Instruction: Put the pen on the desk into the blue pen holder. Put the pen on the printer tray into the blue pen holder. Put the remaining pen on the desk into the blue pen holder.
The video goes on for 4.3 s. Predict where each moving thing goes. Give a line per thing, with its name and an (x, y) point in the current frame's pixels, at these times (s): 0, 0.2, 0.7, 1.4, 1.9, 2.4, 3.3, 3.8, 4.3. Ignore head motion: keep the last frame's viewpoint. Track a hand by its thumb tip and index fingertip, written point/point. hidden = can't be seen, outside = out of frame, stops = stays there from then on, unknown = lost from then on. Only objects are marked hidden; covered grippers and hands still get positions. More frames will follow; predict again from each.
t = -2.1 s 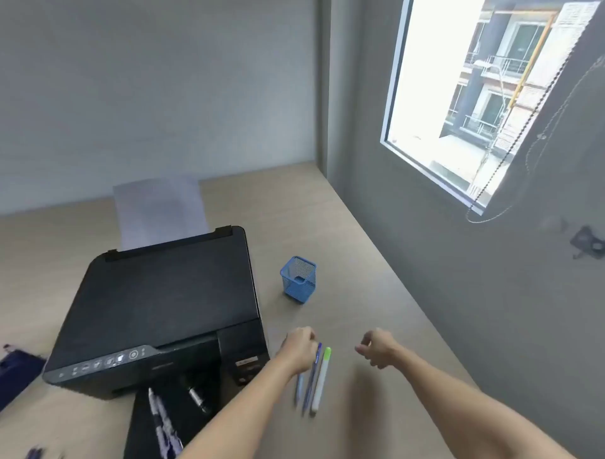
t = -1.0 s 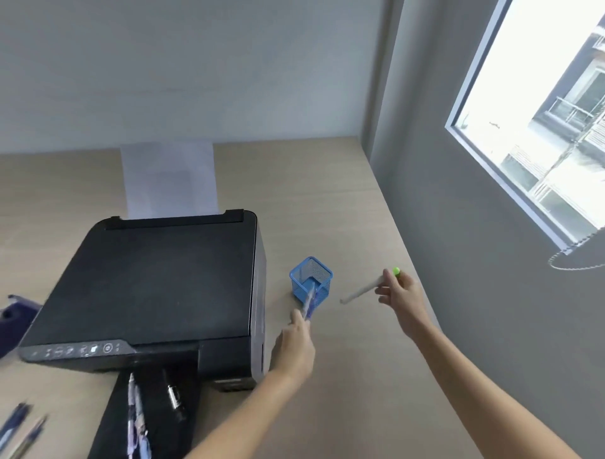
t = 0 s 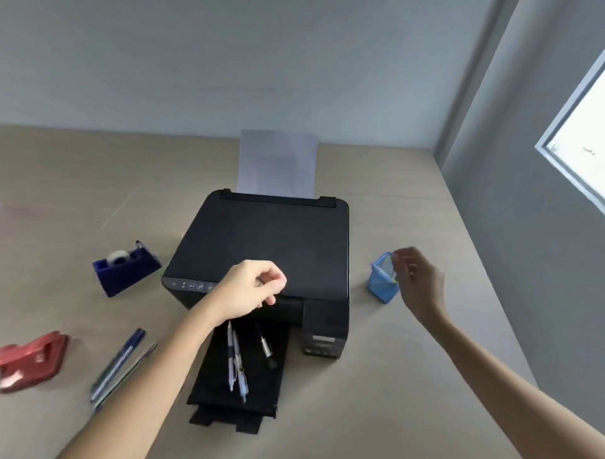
pair of white and pale blue pens: (235, 362) (235, 362) (233, 359) (249, 373) (381, 261) hidden hidden hidden hidden
black and white marker: (266, 347) (266, 347) (258, 342) (309, 340) (416, 274) (402, 269) (399, 261) stops
pair of blue ballpoint pens: (117, 364) (117, 364) (117, 364) (117, 364) (117, 364) (117, 364) (117, 364) (126, 352) (101, 336)
green pencil and blue-capped pen bunch: (127, 376) (127, 376) (127, 376) (127, 376) (127, 376) (127, 376) (127, 376) (127, 390) (123, 374)
left hand: (281, 285)/(284, 288) (204, 339)/(206, 347) (218, 361)/(213, 349) (231, 398)/(228, 390) (367, 264)/(373, 261) (380, 266)/(380, 258) (104, 342)/(106, 344) (98, 360)/(102, 353) (78, 352)/(79, 357)
right hand: (397, 257)/(393, 263) (312, 326)/(315, 335) (271, 364)/(266, 337) (337, 350)/(319, 342) (434, 277)/(432, 273) (409, 273)/(404, 268) (131, 301)/(125, 303) (132, 377)/(129, 375) (133, 360)/(127, 359)

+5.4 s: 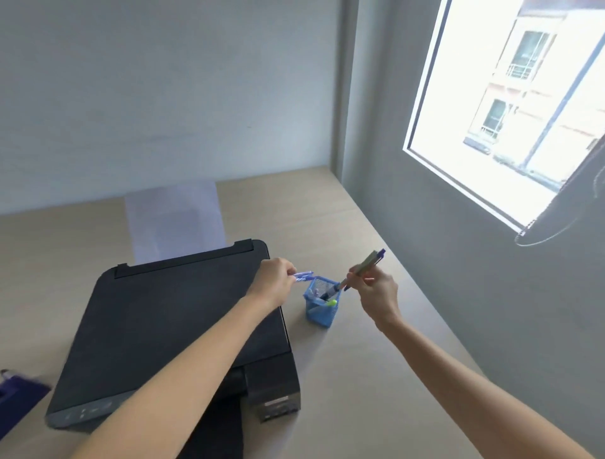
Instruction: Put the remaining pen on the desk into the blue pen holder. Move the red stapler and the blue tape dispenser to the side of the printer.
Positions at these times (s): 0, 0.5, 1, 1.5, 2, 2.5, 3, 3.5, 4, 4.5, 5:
pair of blue ballpoint pens: (301, 276) (322, 284) (315, 282) stops
green pencil and blue-capped pen bunch: (362, 269) (334, 282) (325, 279) stops
red stapler (hole punch): outside outside outside outside outside outside outside outside (272, 337) (342, 372) (328, 345)
blue tape dispenser: (17, 399) (17, 399) (17, 399) (17, 399) (17, 399) (17, 406) (42, 405) (5, 346) (318, 266) (392, 333) (363, 332)
left hand: (291, 278)/(293, 282) (316, 281)/(314, 280) (309, 264)/(320, 278) (292, 240)/(291, 250) (48, 328)/(71, 331) outside outside outside (280, 360)/(264, 332) (359, 381)/(345, 360) (344, 353)/(328, 328)
right hand: (351, 276)/(350, 277) (330, 287)/(332, 288) (334, 283)/(334, 279) (331, 260)/(335, 256) (143, 296)/(139, 299) outside outside outside (312, 285)/(324, 262) (389, 328)/(397, 314) (355, 316)/(368, 304)

